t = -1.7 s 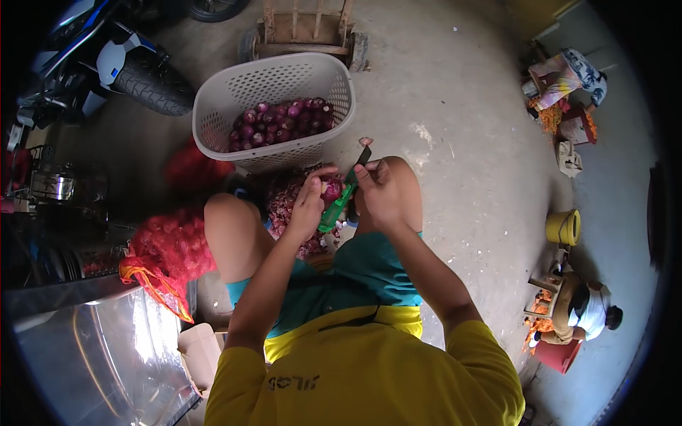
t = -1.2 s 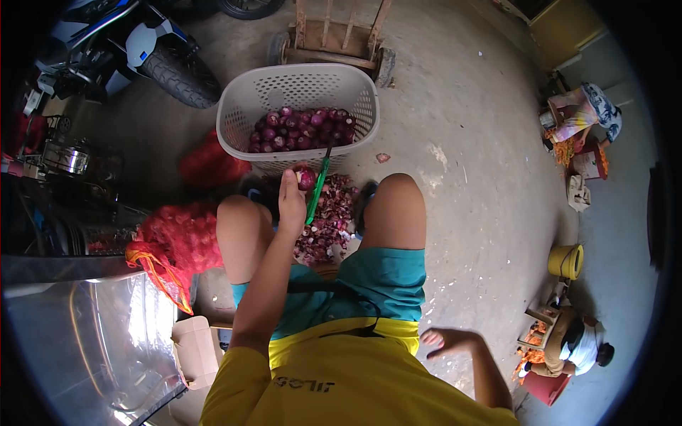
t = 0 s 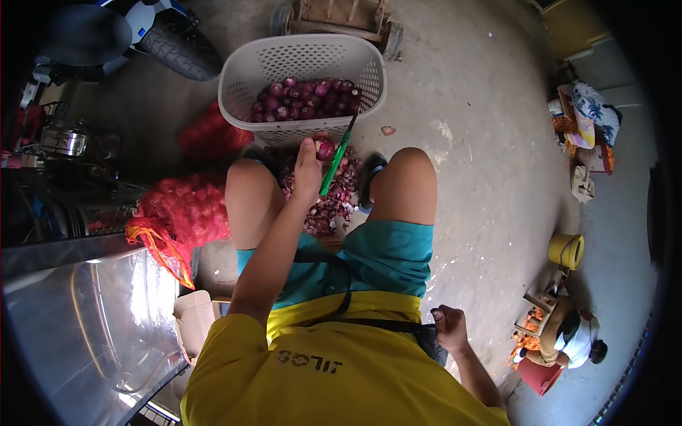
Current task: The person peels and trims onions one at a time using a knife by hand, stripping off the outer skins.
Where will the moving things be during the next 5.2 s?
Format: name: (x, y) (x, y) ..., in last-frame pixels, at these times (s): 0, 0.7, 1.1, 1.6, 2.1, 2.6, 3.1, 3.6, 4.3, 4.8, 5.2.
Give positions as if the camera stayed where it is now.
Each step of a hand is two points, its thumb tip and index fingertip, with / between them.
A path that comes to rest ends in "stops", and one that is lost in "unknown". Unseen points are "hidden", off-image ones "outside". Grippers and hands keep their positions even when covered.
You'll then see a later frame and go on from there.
red onion: (324, 148) (314, 148) (310, 149) (318, 149) (314, 154) (315, 153) (326, 148) (310, 149) (310, 158) (309, 165) (313, 159)
green-handled knife: (339, 154) (330, 153) (324, 153) (332, 152) (327, 161) (329, 160) (335, 149) (337, 131) (332, 150) (332, 157) (338, 149)
left hand: (305, 139)/(326, 135) (296, 138)/(317, 133) (290, 140)/(310, 134) (300, 140)/(320, 136) (295, 144)/(315, 140) (298, 143)/(319, 138) (310, 142)/(319, 134) (292, 132)/(312, 135) (300, 135)/(310, 146) (300, 137)/(308, 151) (305, 142)/(319, 158)
right hand: (432, 310)/(437, 323) (299, 312)/(308, 297) (376, 181)/(372, 187) (402, 290)/(383, 271) (387, 299)/(378, 281) (361, 276)/(351, 270) (344, 142)/(337, 143) (338, 136)/(334, 130) (321, 155)/(329, 152) (319, 163)/(334, 161) (324, 153)/(337, 152)

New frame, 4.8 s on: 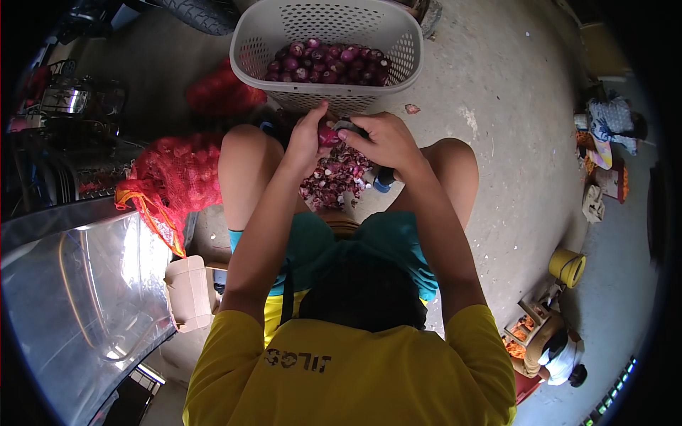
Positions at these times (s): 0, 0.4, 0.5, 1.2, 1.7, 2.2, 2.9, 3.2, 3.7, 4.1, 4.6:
red onion: (328, 136) (334, 130) (337, 128) (337, 130) (343, 127) (344, 130) (344, 131) (344, 135) (343, 138) stops
green-handled knife: (357, 131) (365, 122) (367, 120) (365, 129) (373, 127) (367, 128) (369, 130) (366, 132) (369, 134) (365, 134) (367, 140)
left hand: (322, 102)/(330, 119) (328, 109)/(341, 130) (330, 109)/(343, 129) (328, 106)/(345, 132) (335, 111)/(344, 120) (342, 115)/(341, 132) (341, 113)/(343, 129) (343, 116)/(343, 133) (341, 113)/(347, 129) (339, 114)/(343, 133) (334, 112)/(339, 129)
right hand: (341, 136)/(358, 135) (349, 124)/(363, 126) (350, 122)/(363, 125) (350, 130)/(355, 123) (356, 131)/(365, 127) (351, 134)/(363, 136) (353, 137)/(361, 131) (350, 138)/(362, 139) stops

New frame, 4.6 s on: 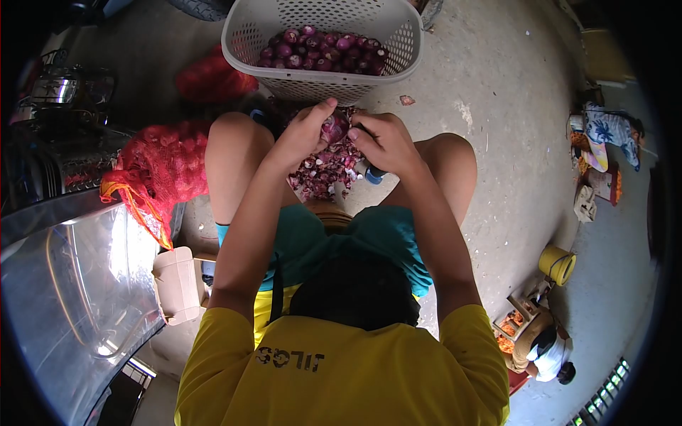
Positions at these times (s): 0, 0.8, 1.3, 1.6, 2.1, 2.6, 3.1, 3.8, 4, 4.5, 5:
red onion: (334, 128) (334, 129) (328, 122) (331, 117) (344, 101) (341, 101) (348, 106) (346, 105) (348, 107) (344, 103) (344, 112)
green-handled knife: (363, 130) (361, 125) (367, 125) (364, 127) (373, 116) (375, 114) (378, 113) (374, 113) (378, 113) (382, 115) (376, 115)
left hand: (329, 100)/(334, 118) (332, 102)/(337, 117) (318, 92)/(332, 108) (319, 95)/(337, 110) (329, 108)/(339, 81) (334, 115)/(336, 77) (340, 118)/(348, 86) (341, 120)/(345, 87) (338, 118)/(345, 85) (329, 112)/(342, 80) (333, 116)/(347, 90)
right hand: (346, 134)/(356, 130) (345, 128)/(353, 128) (347, 131)/(355, 123) (344, 131)/(351, 118) (355, 119)/(361, 108) (361, 116)/(364, 110) (362, 110)/(366, 109) (359, 115)/(362, 117) (366, 114)/(366, 106) (362, 116)/(365, 111) (357, 114)/(369, 120)

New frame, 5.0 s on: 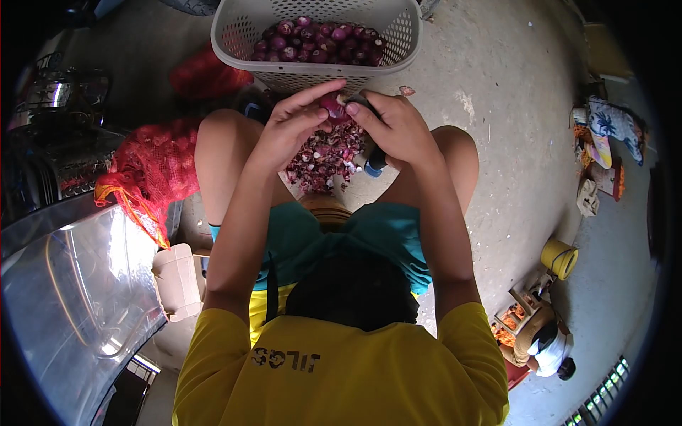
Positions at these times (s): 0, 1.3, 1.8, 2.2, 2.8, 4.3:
red onion: (335, 106) (329, 104) (329, 100) (325, 97) stops
green-handled knife: (370, 110) (374, 107) (366, 107) (356, 107) stops
left hand: (323, 112)/(338, 83) (311, 94)/(322, 97) (314, 100)/(325, 76) (332, 108)/(328, 78) (327, 106)/(330, 78) (320, 98)/(325, 74)
right hand: (348, 109)/(363, 114) (356, 105)/(367, 105) (356, 113)/(361, 99) (349, 111)/(357, 98) stops

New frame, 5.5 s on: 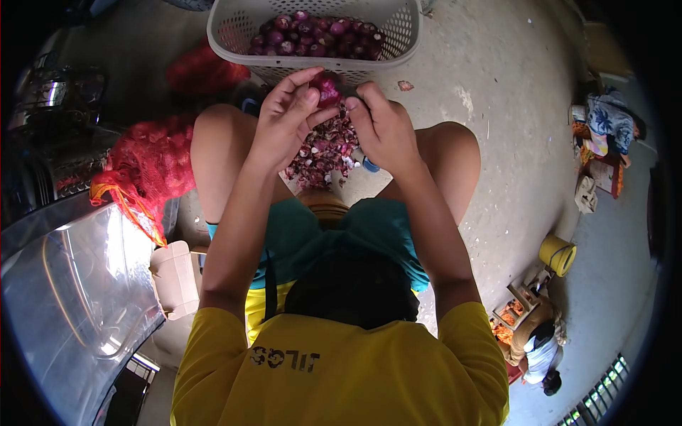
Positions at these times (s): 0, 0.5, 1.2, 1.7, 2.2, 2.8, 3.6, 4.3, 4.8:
red onion: (326, 91) (329, 92) (330, 94) (330, 99) (330, 100) (330, 96) (328, 104) (328, 104) (334, 104)
green-handled knife: (359, 100) (353, 100) (370, 98) (357, 98) (358, 100) (364, 98) (354, 102) (363, 104) (372, 107)
left hand: (313, 91)/(323, 70) (312, 91)/(323, 71) (313, 93)/(323, 75) (314, 93)/(325, 77) (314, 94)/(325, 77) (310, 91)/(326, 77) (314, 97)/(325, 83) stops
right hand: (350, 102)/(353, 97) (346, 102)/(353, 97) (354, 99)/(362, 90) (352, 104)/(358, 89) (350, 104)/(359, 87) (352, 103)/(363, 85) (345, 109)/(354, 93) (351, 109)/(362, 91) (351, 110)/(361, 104)

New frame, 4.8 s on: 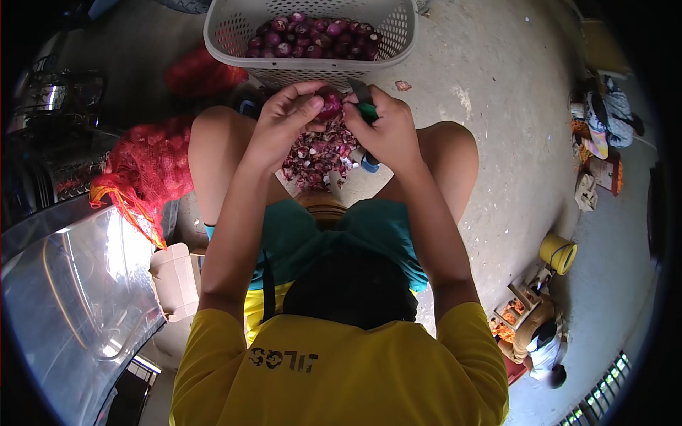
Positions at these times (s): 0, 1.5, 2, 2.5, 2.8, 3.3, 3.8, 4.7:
left hand: (315, 98)/(324, 85) (319, 102)/(328, 89) (317, 103)/(332, 95) (324, 106)/(329, 93) (328, 110)/(329, 95) stops

